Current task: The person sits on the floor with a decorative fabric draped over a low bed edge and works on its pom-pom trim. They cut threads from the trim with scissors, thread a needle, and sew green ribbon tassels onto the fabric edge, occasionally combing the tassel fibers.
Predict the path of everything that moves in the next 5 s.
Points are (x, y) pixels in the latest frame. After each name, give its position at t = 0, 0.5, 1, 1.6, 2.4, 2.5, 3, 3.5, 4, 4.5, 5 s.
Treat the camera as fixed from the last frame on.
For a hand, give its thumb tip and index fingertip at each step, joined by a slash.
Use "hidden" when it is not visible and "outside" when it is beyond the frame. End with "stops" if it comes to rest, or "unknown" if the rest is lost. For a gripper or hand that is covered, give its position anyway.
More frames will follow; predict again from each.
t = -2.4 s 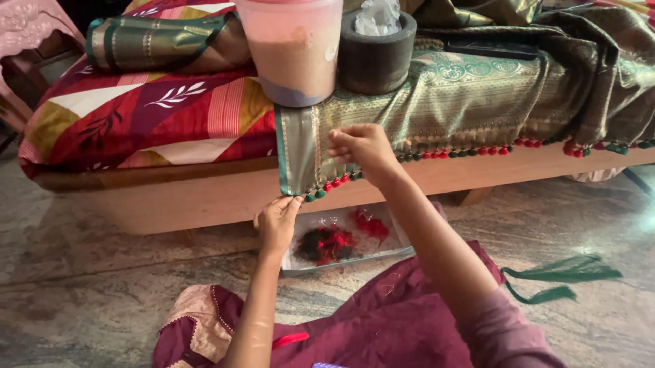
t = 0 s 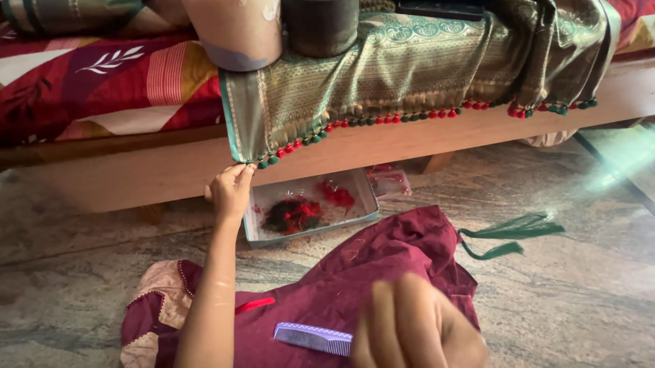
green and gold fabric with pom-pom trim: (399, 70) (400, 71) (400, 69) (399, 68) (394, 74) (400, 72) (406, 75) (403, 77) (405, 82) (398, 82) (397, 80)
sewing needle with gold thread: hidden (434, 322) (418, 325) (402, 328) (295, 208) (288, 200) (263, 173) stops
left hand: (251, 167)/(251, 166) (253, 166)/(254, 165) (253, 166)/(254, 165) (253, 165)/(254, 163) (256, 170)/(258, 167) (261, 170)/(266, 169) (259, 176)/(268, 176) (265, 178)/(269, 180) (262, 179)/(262, 180) (262, 180)/(268, 181) (257, 177)/(261, 178)
right hand: outside (412, 304)/(402, 307) outside/(401, 358) (410, 312)/(394, 309) (378, 314)/(377, 312) (280, 210)/(286, 213) (267, 170)/(267, 166) (274, 151)/(272, 152) (241, 162)/(246, 162) (265, 182)/(265, 178) (251, 166)/(247, 165)

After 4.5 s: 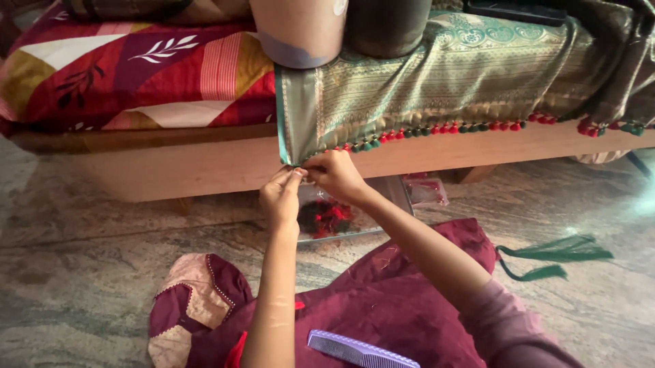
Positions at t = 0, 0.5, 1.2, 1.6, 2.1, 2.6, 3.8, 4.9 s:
green and gold fabric with pom-pom trim: (456, 80) (457, 77) (459, 72) (460, 72) (463, 73) (460, 75) (472, 72) (468, 73)
left hand: (299, 171)/(304, 172) (295, 168)/(299, 169) (295, 164)/(298, 162) (297, 166)/(300, 167) (299, 167)/(296, 166) (297, 168)/(303, 167) (303, 169)/(301, 165) (304, 160)/(306, 157)
right hand: (303, 173)/(303, 170) (294, 157)/(290, 155) (312, 162)/(307, 158) (317, 167)/(314, 164) (288, 152)/(288, 150) (304, 169)/(301, 163) (311, 160)/(310, 161) (314, 164)/(317, 163)

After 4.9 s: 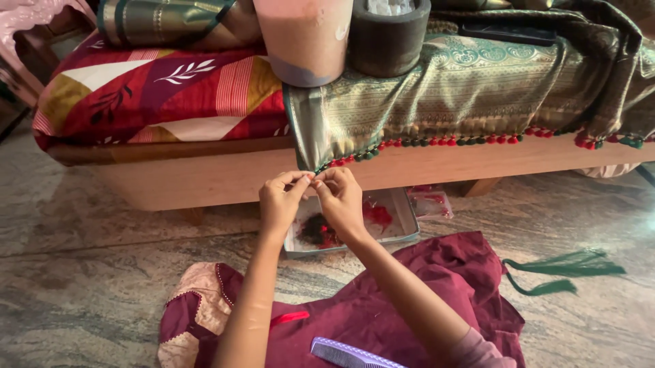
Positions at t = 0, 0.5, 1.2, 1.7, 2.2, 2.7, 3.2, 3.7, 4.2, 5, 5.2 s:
green and gold fabric with pom-pom trim: (458, 94) (462, 93) (460, 94) (461, 94) (466, 96) (466, 94) (466, 94) (463, 93) (465, 90) (430, 130) (430, 134)
sewing needle with gold thread: (312, 181) (311, 180) (309, 177) (311, 174) (312, 170) (312, 168) (311, 193) stops
left hand: (308, 176)/(310, 174) (304, 177)/(303, 173) (299, 172)/(301, 176) (308, 173)/(312, 176) (308, 171)/(304, 172) (307, 174)/(303, 170) (307, 170)/(303, 169) (308, 166)/(322, 170) (311, 161)/(311, 171) (304, 172)/(286, 175) (284, 167)/(279, 176)
right hand: (316, 181)/(319, 180) (316, 179)/(313, 172) (320, 177)/(319, 176) (317, 179)/(319, 181) (318, 169)/(319, 161) (320, 171)/(318, 163) (318, 174)/(318, 175) (325, 160)/(326, 160) (316, 167)/(319, 170) outside outside

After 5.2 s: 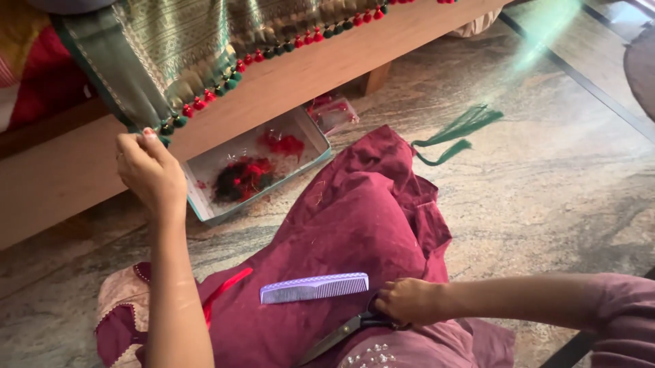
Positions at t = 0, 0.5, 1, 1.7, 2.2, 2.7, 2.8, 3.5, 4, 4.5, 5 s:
green and gold fabric with pom-pom trim: (261, 20) (258, 12) (262, 20) (275, 26) (304, 3) stops
black-handled scissors: (354, 324) (352, 278) (258, 184) (264, 176) (303, 171) (284, 126) (277, 123) (263, 119) (258, 116) (243, 109) (264, 130)
sewing needle with gold thread: (189, 152) (189, 152) (189, 152) (189, 152) (189, 152) (191, 151) (196, 156) (188, 163) (185, 163) (179, 168) (175, 168)
left hand: (149, 134)/(148, 147) (147, 142)/(154, 150) (146, 148)/(150, 146) (157, 149)/(159, 151) (172, 156)/(165, 149) (213, 165)/(197, 141) (214, 164)/(210, 150) (208, 168)/(215, 166) (207, 170)/(213, 166) (196, 175)/(203, 170) (193, 176)/(203, 174)
right hand: (408, 325)/(383, 304) (374, 294)/(375, 275) (280, 203)/(294, 208) (279, 196)/(299, 201) (319, 196)/(334, 194) (327, 120)/(329, 115) (320, 116)/(323, 109) (311, 111)/(309, 100) (299, 108)/(302, 97) (291, 108)/(282, 82) (290, 107)/(303, 100)

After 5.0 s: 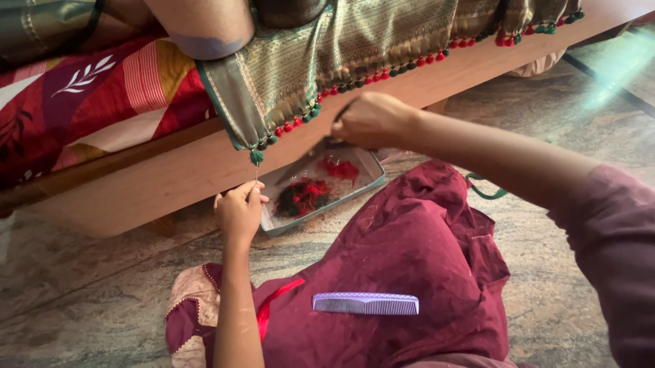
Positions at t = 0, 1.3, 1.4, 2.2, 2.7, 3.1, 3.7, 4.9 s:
green and gold fabric with pom-pom trim: (372, 43) (372, 43) (372, 43) (372, 43) (372, 43) (372, 43) (372, 43) (352, 21)
black-handled scissors: (319, 149) (327, 175) (327, 175) (328, 175) (386, 309) (416, 303) (416, 303) hidden
purple plastic comb: (365, 304) (365, 304) (365, 304) (365, 304) (365, 304) (365, 304) (365, 304) (283, 154)
sewing needle with gold thread: (257, 175) (249, 179) (249, 180) hidden hidden hidden hidden (382, 171)
left hand: (254, 187)/(262, 185) (251, 195)/(253, 188) (251, 194)/(254, 188) (254, 200)/(260, 197) (278, 229)/(282, 227) (345, 247)/(347, 248) (354, 236)/(352, 227) (243, 147)/(249, 150)
right hand: (345, 130)/(356, 125) (348, 204)/(362, 189) (348, 204)/(362, 189) (349, 203)/(360, 189) (426, 328)/(422, 302) (373, 242)/(359, 228) (391, 217)/(387, 215) (307, 192)/(293, 192)

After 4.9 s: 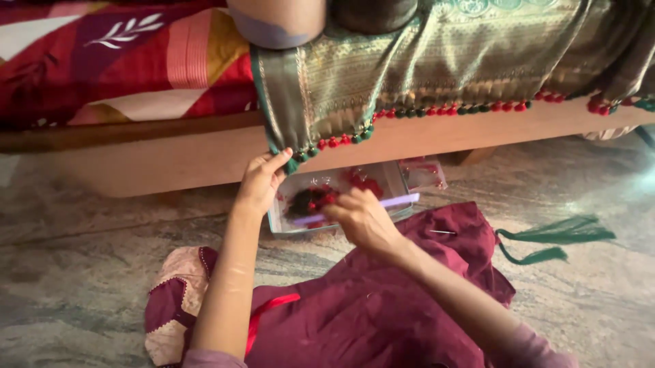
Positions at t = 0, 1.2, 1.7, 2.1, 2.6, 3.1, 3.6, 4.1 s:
black-handled scissors: hidden hidden hidden outside (384, 185) (360, 153) (354, 153) (352, 154)
purple plastic comb: (356, 210) (400, 310) stops
left hand: (286, 150)/(291, 155) (279, 144)/(288, 149) (282, 150)/(287, 149) (275, 140)/(288, 145) (285, 149)/(294, 149) (283, 154)/(295, 154) stops
right hand: (341, 218)/(327, 213) (401, 324)/(402, 316) (425, 364)/(420, 363) outside/(440, 361) (411, 218)/(410, 191) (390, 188)/(410, 164) (382, 186)/(397, 162) (382, 189)/(400, 164)

